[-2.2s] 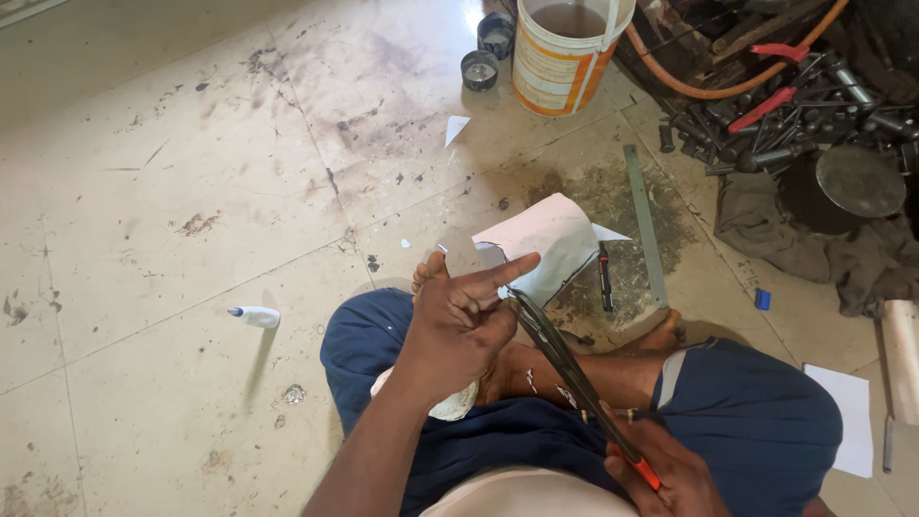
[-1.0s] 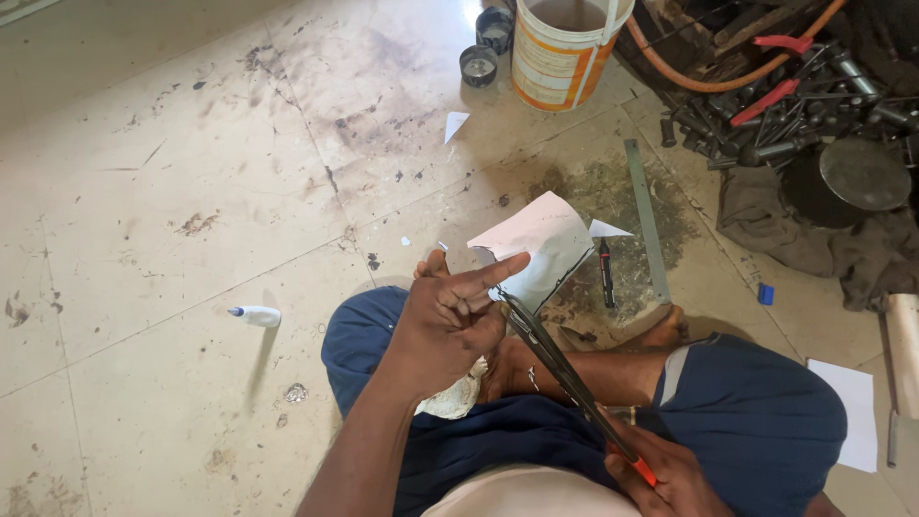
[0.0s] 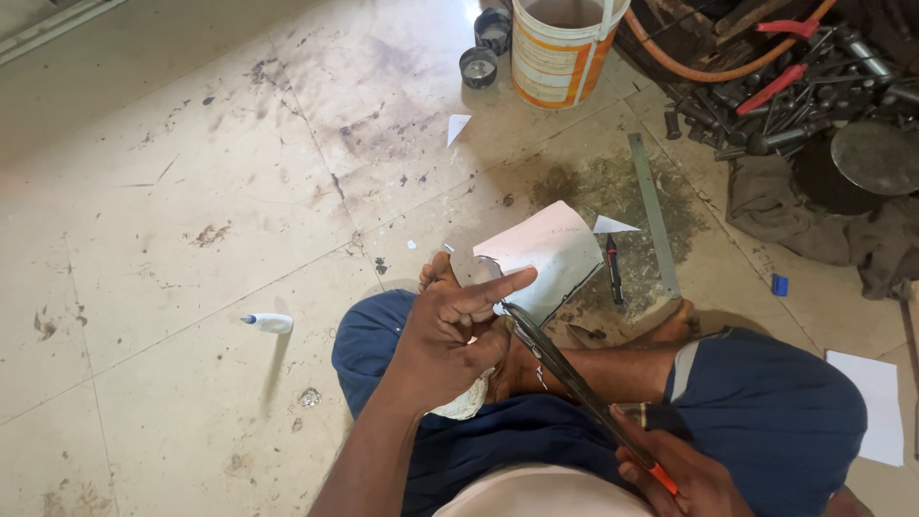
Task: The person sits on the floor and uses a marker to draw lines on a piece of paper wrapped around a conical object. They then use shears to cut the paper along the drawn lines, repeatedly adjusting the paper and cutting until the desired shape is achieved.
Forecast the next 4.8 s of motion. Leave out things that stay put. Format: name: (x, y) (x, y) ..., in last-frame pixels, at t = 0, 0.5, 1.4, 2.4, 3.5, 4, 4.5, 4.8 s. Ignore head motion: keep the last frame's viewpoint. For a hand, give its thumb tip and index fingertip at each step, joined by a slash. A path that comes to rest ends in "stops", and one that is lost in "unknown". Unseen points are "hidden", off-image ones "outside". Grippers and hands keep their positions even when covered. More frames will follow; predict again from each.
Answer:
white paper sleeve with black marker lines: (546, 256) (548, 253) (548, 248) (551, 264) (550, 265) (545, 266) (545, 270) (507, 237)
left hand: (492, 338)/(530, 280) (496, 338)/(531, 278) (487, 341)/(535, 277) (502, 343)/(541, 295) (507, 345)/(545, 300) (501, 344)/(539, 300) (498, 350)/(538, 302) (494, 314)/(501, 257)
right hand: (619, 468)/(613, 405) (625, 473)/(611, 410) (624, 471)/(612, 409) (616, 471)/(611, 422) (616, 476)/(613, 447) (612, 475)/(614, 435) (594, 459)/(594, 446) (621, 473)/(611, 436)

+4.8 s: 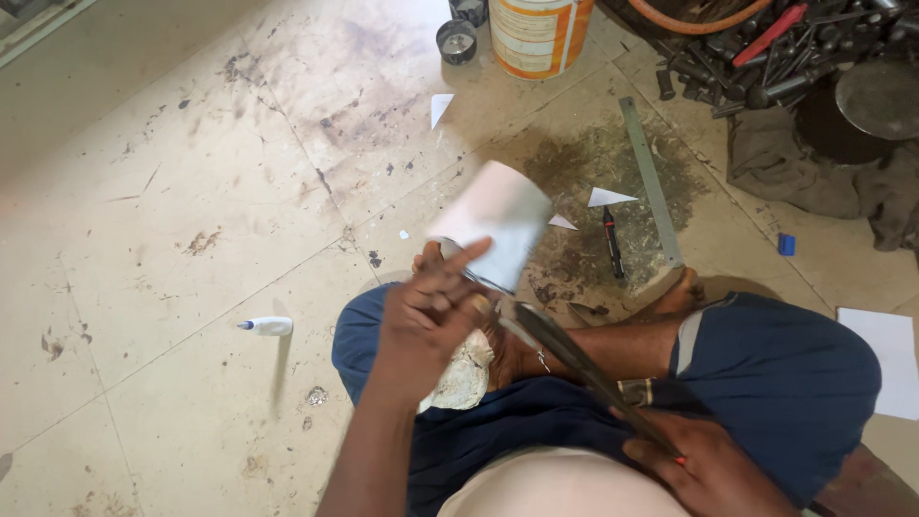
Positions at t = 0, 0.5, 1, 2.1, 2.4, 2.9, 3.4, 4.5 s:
white paper sleeve with black marker lines: (492, 223) (412, 199) (443, 252) (505, 279) (437, 329) (427, 378) (402, 387) (442, 367)
metal shears with red handles: (596, 381) (682, 395) (622, 388) hidden hidden hidden (595, 382) (595, 382)
left hand: (486, 304)/(488, 243) (361, 251)/(375, 222) (431, 322)/(407, 281) (467, 354)/(398, 279) (389, 357)/(351, 286) (375, 346)/(373, 301) (400, 445)/(370, 371) (478, 419)/(422, 361)
right hand: (631, 449)/(619, 412) (696, 456)/(711, 417) (645, 410)/(664, 313) (504, 303)/(575, 197) (475, 443)/(486, 281) (470, 428)/(466, 409) (418, 471)/(418, 426) (511, 412)/(493, 341)

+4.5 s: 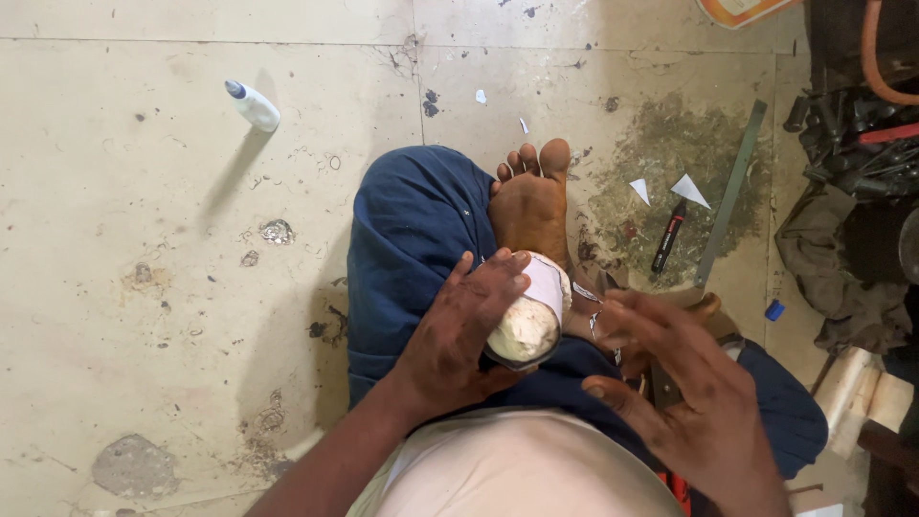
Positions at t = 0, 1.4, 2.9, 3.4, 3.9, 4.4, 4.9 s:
white paper sleeve with black marker lines: (528, 299) (532, 339) (545, 340) (551, 350) (546, 348) (542, 356) (529, 336)
cream bone-like conical form: (526, 319) (544, 374) (562, 359) (565, 365) (556, 363) (554, 373) (540, 360)
left hand: (534, 367)/(522, 285) (533, 395)/(548, 357) (486, 335)/(519, 289) (480, 334)/(530, 285) (529, 416)/(554, 293) (533, 392)/(555, 314) (512, 385)/(528, 289)
right hand: (592, 383)/(613, 303) (570, 453)/(575, 442) (569, 445)/(597, 352) (569, 424)/(582, 357) (553, 426)/(566, 352) (539, 456)/(583, 343) (572, 453)/(612, 333)

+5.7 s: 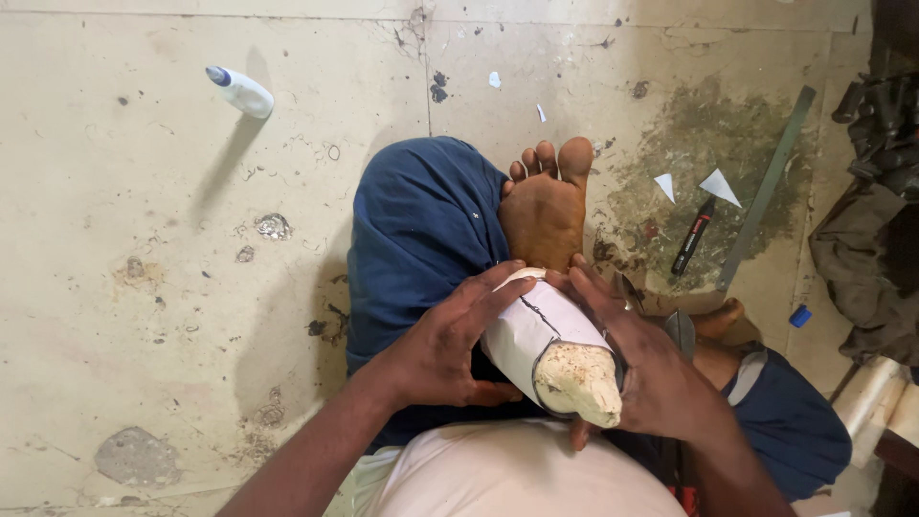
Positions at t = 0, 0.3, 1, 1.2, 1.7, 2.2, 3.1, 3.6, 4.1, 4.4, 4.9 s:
white paper sleeve with black marker lines: (540, 333) (536, 327) (534, 333) (540, 338) (543, 342) (545, 344) (544, 346) (545, 346) (540, 339) (540, 329) (526, 309)
cream bone-like conical form: (557, 359) (561, 362) (572, 345) (567, 333) (566, 317) (561, 323) (561, 322) (562, 323) (562, 327) (566, 333) (579, 361)
left hand: (518, 400)/(533, 279) (516, 397)/(531, 278) (512, 383)/(532, 279) (508, 378)/(533, 278) (516, 382)/(540, 289) (512, 381)/(531, 285) (518, 387)/(529, 283) (519, 385)/(529, 282) (520, 385)/(528, 278) (511, 384)/(526, 275) (503, 381)/(522, 267)
right hand: (562, 437)/(578, 271) (550, 423)/(579, 266) (593, 389)/(618, 269) (674, 366)/(717, 285) (745, 338)/(775, 322) (745, 330)/(768, 322) (748, 330)/(768, 324) (747, 330)/(768, 324) (751, 330)/(769, 322) (745, 323)/(767, 319) (686, 352)/(711, 329)

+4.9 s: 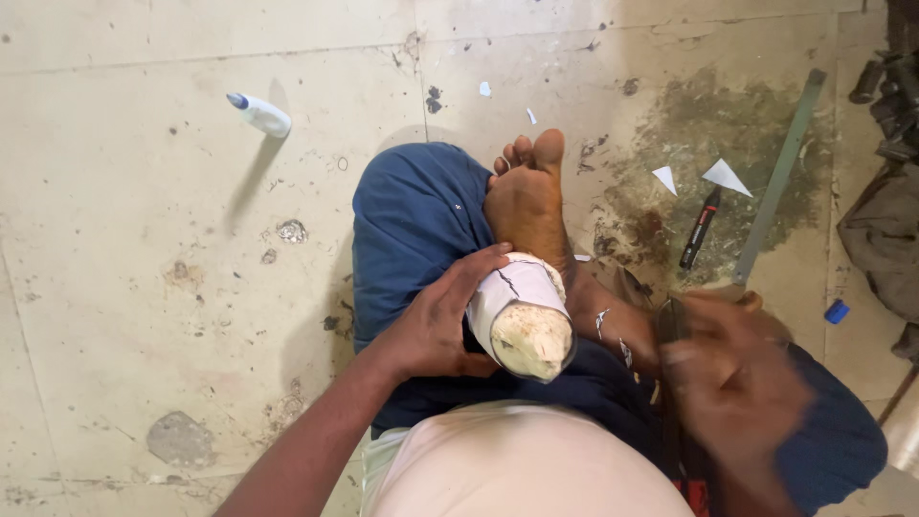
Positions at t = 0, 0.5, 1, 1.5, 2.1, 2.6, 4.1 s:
white paper sleeve with black marker lines: (514, 297) (515, 294) (513, 302) (511, 332) (613, 412) (762, 430) (737, 442)
cream bone-like conical form: (524, 323) (526, 329) (524, 337) stops
left hand: (496, 369)/(507, 257) (497, 361)/(503, 253) (502, 362)/(501, 257) (496, 417)/(474, 254) outside/(639, 268) (744, 427)/(763, 382) (710, 368)/(739, 356)
right hand: (679, 338)/(702, 313) (547, 401)/(554, 388) (538, 402)/(534, 387) (536, 419)/(538, 409) (716, 455)/(711, 456) outside (770, 458)/(872, 339)

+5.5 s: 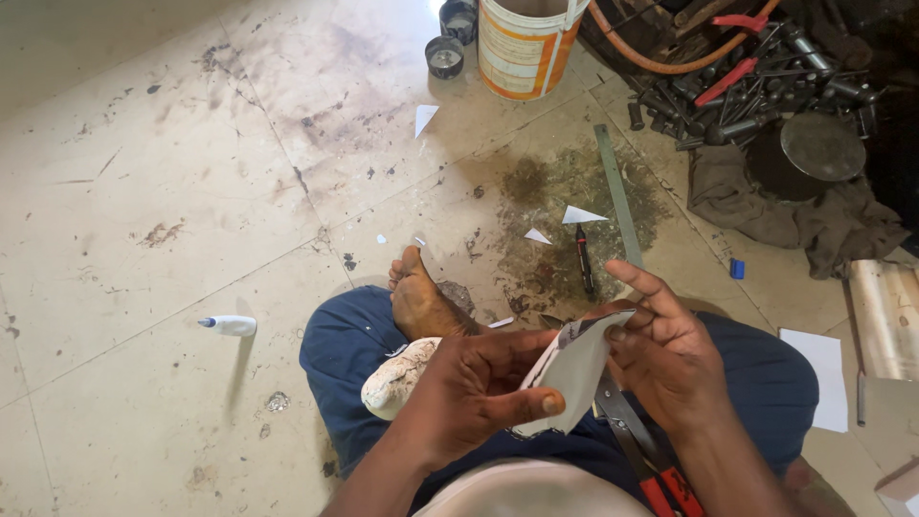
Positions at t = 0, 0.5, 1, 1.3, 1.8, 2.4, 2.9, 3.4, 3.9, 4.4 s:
white paper sleeve with black marker lines: (572, 371) (555, 362) (529, 409) (513, 385) (455, 391) (418, 399) (435, 388) (392, 396) (402, 384) (410, 369)
left hand: (557, 401)/(564, 338) (525, 362)/(525, 328) (509, 432)/(545, 418) (502, 386)/(486, 294) (421, 355)/(424, 308) (376, 381)/(374, 355) (400, 381)/(400, 356) (355, 402)/(328, 354) (422, 414)/(403, 342) (442, 424)/(406, 353)
right hand: (617, 334)/(615, 269) (618, 361)/(612, 300) (574, 465)/(546, 296) (554, 450)/(555, 285) (477, 407)/(475, 290) (430, 384)/(423, 337) (408, 506)/(360, 387) (453, 454)/(418, 389) (436, 433)/(414, 376) (446, 426)/(427, 354)

